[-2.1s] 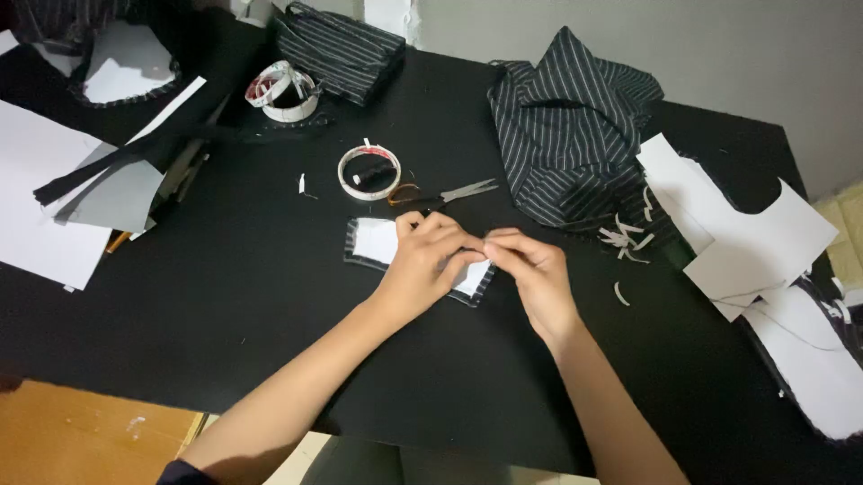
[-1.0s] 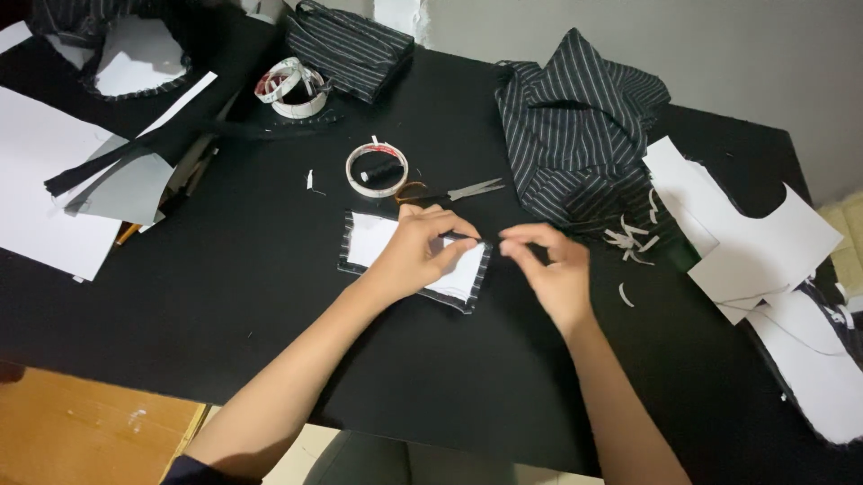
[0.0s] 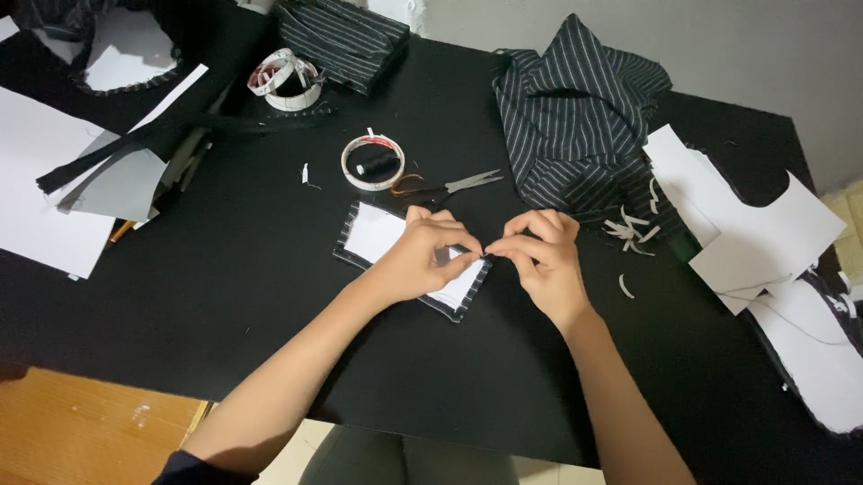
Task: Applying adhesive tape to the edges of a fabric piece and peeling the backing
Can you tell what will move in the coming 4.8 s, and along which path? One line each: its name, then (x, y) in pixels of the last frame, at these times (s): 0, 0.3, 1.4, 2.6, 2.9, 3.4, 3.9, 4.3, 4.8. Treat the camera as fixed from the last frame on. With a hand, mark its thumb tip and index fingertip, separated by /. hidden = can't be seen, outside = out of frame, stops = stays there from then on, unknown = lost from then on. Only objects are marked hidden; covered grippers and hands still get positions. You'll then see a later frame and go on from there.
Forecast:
left hand: (476, 260)/(482, 260) (479, 268)/(485, 268) (470, 229)/(471, 228) (452, 214)/(454, 208) (471, 227)/(469, 221) (474, 229)/(472, 225) (477, 234)/(481, 236) (477, 235)/(484, 236) (481, 240)/(485, 242)
right hand: (497, 243)/(492, 252) (495, 253)/(492, 262) (488, 239)/(489, 229) (559, 215)/(566, 196) (484, 241)/(480, 236) (488, 242)/(483, 233) stops

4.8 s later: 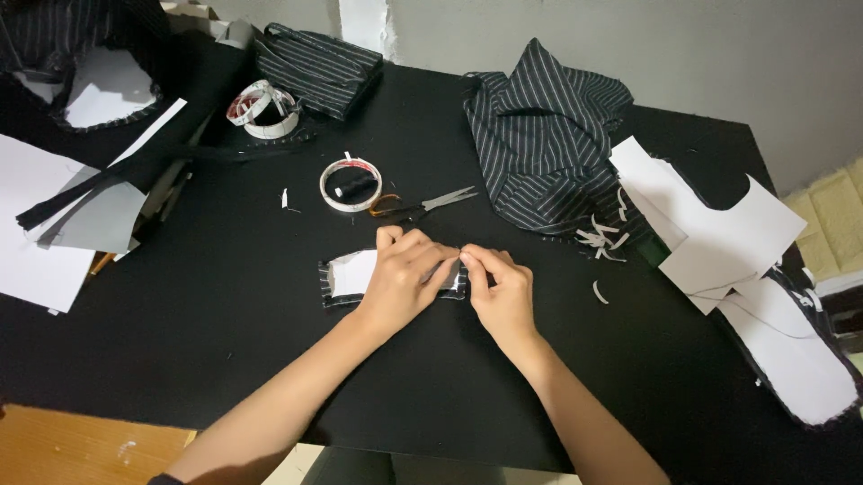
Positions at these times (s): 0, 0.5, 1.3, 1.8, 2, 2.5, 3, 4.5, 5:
rectangular pinstriped fabric piece with white backing: (394, 275) (395, 277) (386, 269) (390, 271) (395, 272) (393, 278) (393, 282) (415, 235) (410, 242)
left hand: (454, 256)/(458, 258) (449, 247)/(451, 244) (438, 233)/(429, 228) (442, 238)/(440, 236) (444, 239)/(444, 239) (449, 247)/(447, 247) (450, 250)/(450, 253) (53, 18)/outside (43, 181)/(36, 137)
right hand: (467, 255)/(459, 250) (463, 253)/(458, 256) (503, 237)/(491, 209) (450, 271)/(459, 239) (449, 267)/(458, 238) (448, 266)/(456, 246) (459, 260)/(462, 251) (476, 226)/(473, 231) (477, 225)/(473, 227)

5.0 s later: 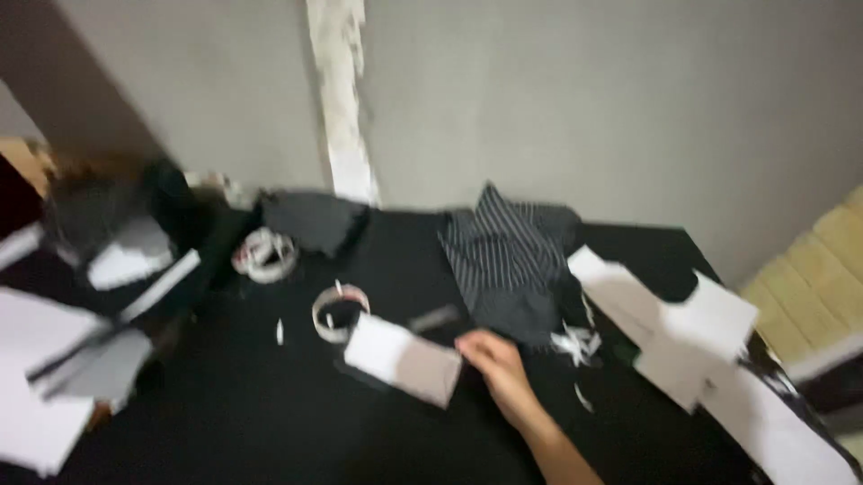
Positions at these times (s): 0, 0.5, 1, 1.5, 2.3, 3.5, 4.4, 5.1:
rectangular pinstriped fabric piece with white backing: (402, 361) (404, 355) (410, 355) (405, 392) (381, 381) (390, 390) (394, 399) (400, 407)
left hand: (71, 341)/(74, 304) (195, 350)/(197, 296) (401, 359)/(396, 313) (447, 358)/(451, 363) (431, 359)/(434, 361) (442, 363)/(443, 366) (447, 380)/(449, 379) (450, 386)/(452, 378)
right hand: (463, 339)/(461, 340) (462, 337)/(456, 335) (472, 334)/(465, 329) (472, 342)/(467, 350) (661, 308)/(659, 298) (460, 357)/(453, 361) (464, 363)/(462, 373) (459, 370)/(456, 374)

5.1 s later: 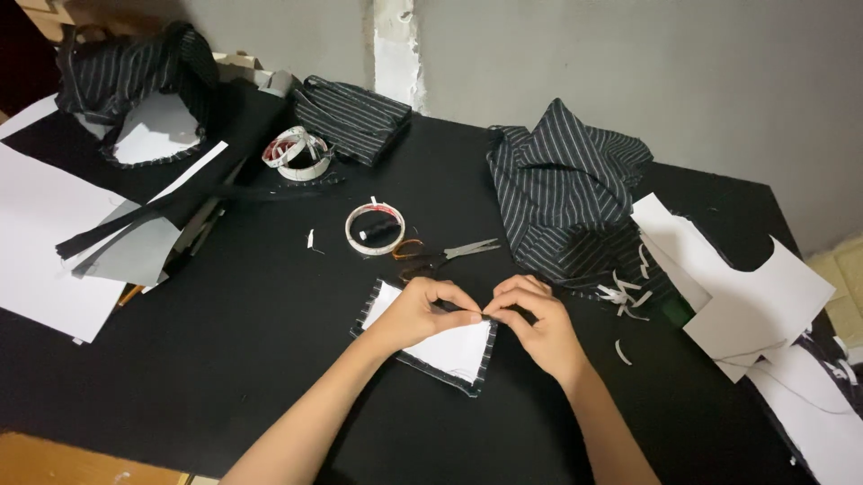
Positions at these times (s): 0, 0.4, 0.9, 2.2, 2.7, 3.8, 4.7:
rectangular pinstriped fabric piece with white backing: (426, 335) (426, 335) (414, 317) (428, 321) (423, 318) (425, 312) (400, 286)
left hand: (482, 323)/(484, 315) (482, 321)/(483, 311) (467, 290)/(464, 289) (478, 292)/(473, 285) (477, 292)/(476, 290) (480, 288)/(478, 291) (449, 269)/(449, 276)
right hand: (492, 308)/(488, 312) (486, 312)/(486, 295) (486, 299)/(486, 309) (486, 299)/(482, 294) (490, 301)/(485, 291) (492, 295)/(489, 302) (684, 275)/(686, 274)

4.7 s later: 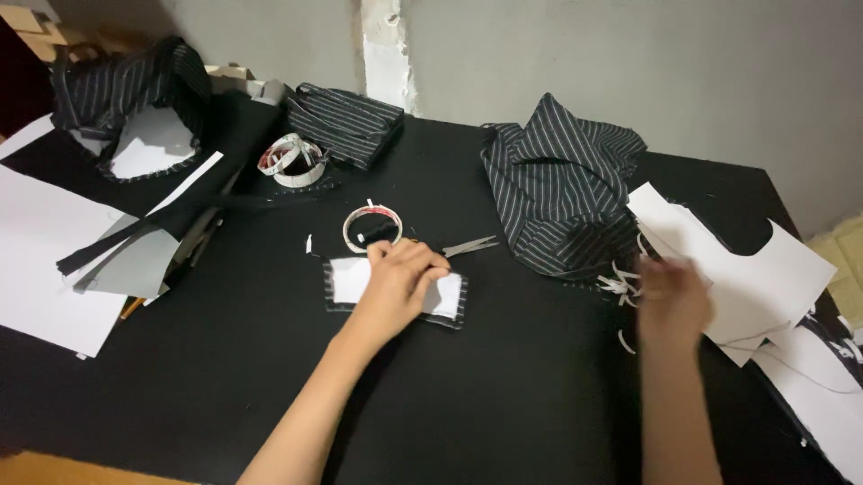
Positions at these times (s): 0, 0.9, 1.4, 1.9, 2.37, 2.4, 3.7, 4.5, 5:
rectangular pinstriped fabric piece with white backing: (396, 288) (429, 295) (430, 299) (429, 306) (431, 338) (432, 340) (376, 290) (425, 315) (418, 305)
left hand: (444, 269)/(445, 276) (474, 294)/(482, 304) (479, 297)/(483, 308) (481, 307)/(481, 313) (488, 331)/(484, 331) (488, 334)/(486, 333) (416, 252)/(419, 248) (477, 288)/(475, 282) (484, 291)/(485, 291)
right hand: (680, 264)/(683, 263) (505, 291)/(498, 298) (504, 291)/(494, 300) (500, 300)/(493, 316) (487, 340)/(483, 301) (484, 343)/(480, 303) (598, 260)/(600, 245) (488, 296)/(485, 293) (490, 301)/(481, 293)

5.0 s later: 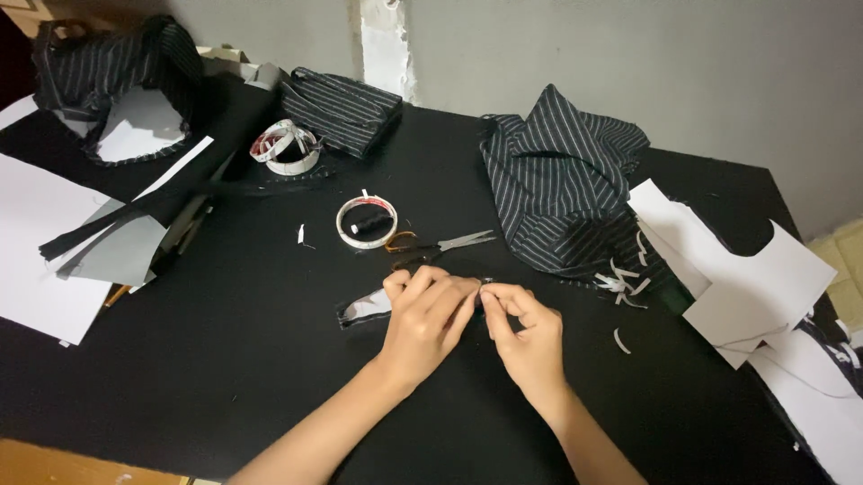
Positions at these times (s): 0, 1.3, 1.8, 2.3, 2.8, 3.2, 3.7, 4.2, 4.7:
rectangular pinstriped fabric piece with white backing: (410, 302) (434, 296) (377, 275) (422, 287) (437, 282) (437, 284) (438, 292) (421, 311) (425, 333)
left hand: (477, 289)/(479, 289) (479, 299)/(481, 291) (434, 257)/(435, 262) (464, 282)/(469, 288) (468, 285)/(478, 298) (471, 289)/(483, 300) (477, 297)/(484, 304) (477, 312)/(477, 323) (483, 339)/(473, 338)
right hand: (484, 298)/(475, 291) (497, 289)/(489, 295) (717, 271)/(722, 271) (562, 262)/(567, 261) (509, 288)/(495, 294) (511, 287)/(493, 298) (505, 288)/(492, 304) (504, 298)/(494, 317) (479, 350)/(474, 298)

